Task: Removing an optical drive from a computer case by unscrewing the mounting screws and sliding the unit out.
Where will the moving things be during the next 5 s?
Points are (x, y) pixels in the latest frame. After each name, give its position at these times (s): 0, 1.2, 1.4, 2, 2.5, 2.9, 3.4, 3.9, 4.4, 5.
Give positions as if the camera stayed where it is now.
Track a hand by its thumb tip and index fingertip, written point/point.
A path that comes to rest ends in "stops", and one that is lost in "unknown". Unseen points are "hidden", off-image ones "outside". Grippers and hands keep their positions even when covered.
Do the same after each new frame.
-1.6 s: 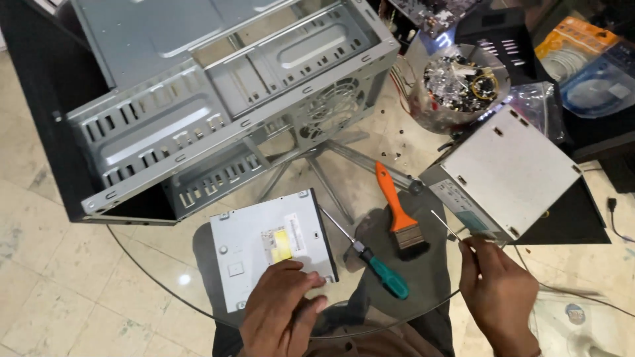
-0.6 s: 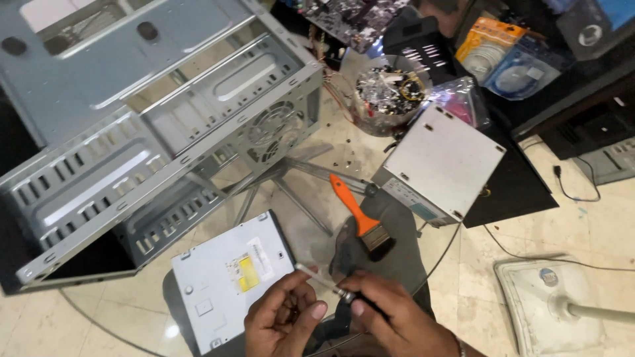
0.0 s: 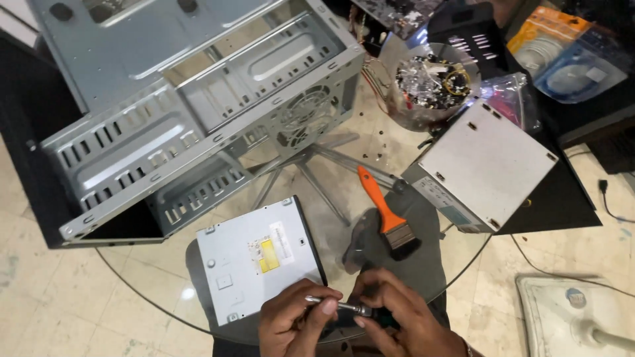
green-handled screwdriver: (380, 316) (418, 229) (426, 241) (426, 280) (358, 298) (346, 300) (353, 322) (376, 330) (423, 284) (393, 301)
orange-handled paintbrush: (388, 214) (396, 190) (395, 193) (397, 200) stops
thick metal screwdriver bit: (332, 303) (338, 217) (337, 202) (337, 195) (337, 189) stops
thin metal screwdriver bit: hidden (347, 172) (342, 165) (356, 161) (303, 299) (305, 298) (310, 312) (291, 336) (336, 296) (325, 293)
left hand: (334, 295)/(342, 299) (353, 182)/(332, 198) (348, 174)/(332, 187) (362, 177)/(369, 185) (299, 301)/(313, 294) (302, 295)/(321, 296) (312, 309)/(327, 317) (293, 334)/(303, 331) (314, 298)/(294, 273) (310, 284)/(291, 272)
right hand: (359, 313)/(362, 304) (405, 230)/(416, 205) (413, 242)/(421, 215) (408, 275)/(402, 251) (352, 306)/(344, 285) (347, 307)/(339, 285) (343, 324)/(318, 305) (401, 350)/(384, 310) (413, 297)/(412, 272) (409, 278)/(371, 285)

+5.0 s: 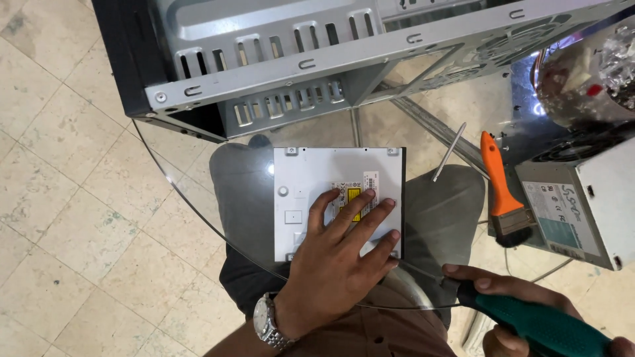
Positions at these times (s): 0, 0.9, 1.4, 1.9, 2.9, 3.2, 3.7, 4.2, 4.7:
green-handled screwdriver: (531, 319) (510, 315) (489, 323) (495, 326) (487, 344) (490, 335) (487, 326) (494, 322) (421, 273)
thin metal screwdriver bit: (422, 272) (417, 268) hidden hidden (416, 303) (422, 303) (416, 293) (420, 298) (420, 257)
left hand: (400, 254)/(391, 238) (398, 255)/(390, 238) (406, 298)/(440, 264) (469, 344)/(506, 306) outside/(493, 315) outside/(490, 317) (473, 349)/(476, 292) (466, 331)/(474, 292) (453, 326)/(446, 280)
right hand: (592, 313)/(476, 281) (547, 308)/(496, 278) (519, 339)/(512, 311) (515, 346)/(520, 326) outside/(512, 352) outside/(521, 345) outside/(502, 343) outside (422, 293)/(437, 262)

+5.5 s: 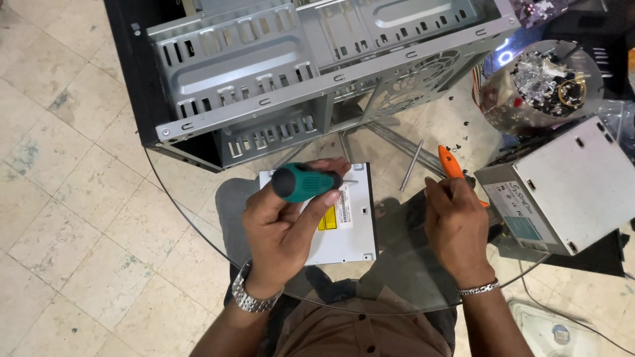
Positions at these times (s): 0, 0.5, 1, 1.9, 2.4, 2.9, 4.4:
green-handled screwdriver: (306, 183) (350, 168) (352, 160) (384, 123) (379, 123) (380, 127) (388, 127)
left hand: (337, 196)/(332, 173) (362, 178)/(363, 155) (365, 175)/(363, 154) (377, 156)/(379, 116) (384, 149)/(372, 133) (386, 149)/(387, 132) (391, 151)/(383, 125)
right hand: (433, 190)/(432, 185) (431, 190)/(434, 178) (432, 187)/(433, 184) (369, 135)/(393, 104) (375, 135)/(379, 97) (373, 132)/(376, 94) (396, 137)/(395, 97)

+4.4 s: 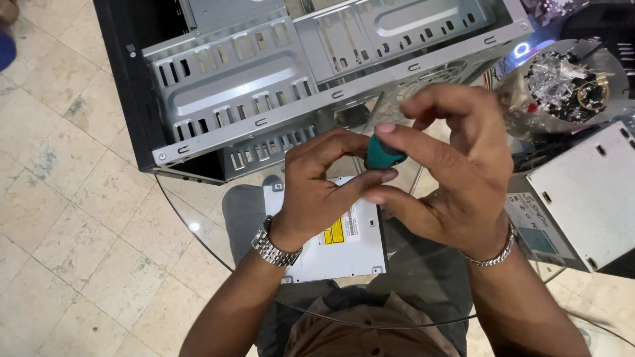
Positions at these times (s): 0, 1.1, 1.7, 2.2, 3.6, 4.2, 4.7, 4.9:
green-handled screwdriver: (383, 152) (389, 143) (390, 153) (393, 155) (294, 206) (271, 231) (357, 272) (457, 312)
silver optical drive: (325, 229) (325, 229) (325, 229) (325, 229) (325, 229) (329, 222) (347, 241) (347, 241)
left hand: (389, 173)/(380, 146) (388, 175)/(384, 141) (393, 183)/(388, 149) (393, 182)/(390, 158) (289, 229)/(281, 219) (266, 257)/(263, 232) (343, 306)/(343, 292) (418, 344)/(422, 307)
right hand: (390, 166)/(387, 125) (395, 169)/(392, 129) (393, 170)/(389, 132) (405, 175)/(404, 122) (449, 207)/(447, 196) (394, 243)/(395, 228) (399, 311)/(397, 257) (435, 326)/(438, 293)

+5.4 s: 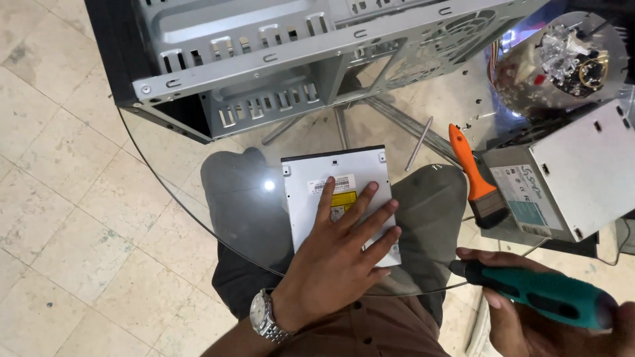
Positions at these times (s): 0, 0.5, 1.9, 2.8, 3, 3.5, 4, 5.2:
green-handled screwdriver: (536, 291) (509, 270) (486, 302) (495, 274) (491, 283) (489, 284) (475, 279) (476, 233)
thin metal screwdriver bit: (421, 255) (414, 243) (408, 251) (408, 245) (407, 248) (406, 247) hidden hidden
left hand: (390, 270)/(398, 230) (387, 262)/(395, 222) (385, 261)/(393, 224) (383, 261)/(393, 223) (383, 261)/(393, 223) (383, 266)/(392, 222) (427, 283)/(487, 240) (458, 274)/(452, 234)
right hand: (491, 280)/(484, 254) (569, 253)/(473, 245) (485, 340)/(486, 309) (514, 299)/(533, 280) (499, 326)/(538, 289) (517, 301)/(527, 270) (516, 326)/(496, 272) (503, 265)/(525, 230)

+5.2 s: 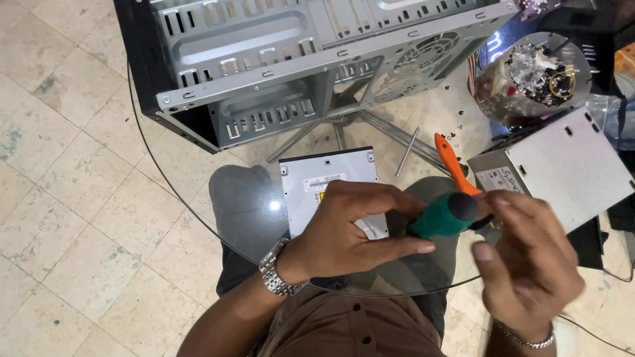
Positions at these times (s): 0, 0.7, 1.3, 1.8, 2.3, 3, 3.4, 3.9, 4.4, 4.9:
green-handled screwdriver: (443, 216) (344, 187) (362, 214) (506, 247) (499, 220) (431, 257) (425, 265) (387, 321) (418, 287) (411, 272)
silver optical drive: (331, 205) (331, 205) (331, 205) (335, 210) (325, 190) (334, 189) stops
thin metal screwdriver bit: hidden (299, 222) (360, 254) (404, 276) (406, 262) (352, 253) (348, 253) (348, 268) (347, 258) (338, 253)
left hand: (430, 252)/(425, 218) (338, 207)/(334, 193) (351, 230)/(349, 208) (347, 307)/(370, 213) (367, 252)/(312, 186) (355, 263)/(304, 186) (351, 263)/(302, 185) (348, 262)/(297, 188) (349, 261)/(305, 184) (346, 267)/(309, 195)
right hand: (475, 249)/(491, 216) (387, 244)/(389, 240) (429, 195)/(427, 186) (513, 256)/(528, 224) (482, 236)/(550, 197) (449, 255)/(448, 215) (456, 253)/(410, 249) (385, 343)/(375, 297) (381, 290)/(460, 263) (403, 285)/(436, 247)

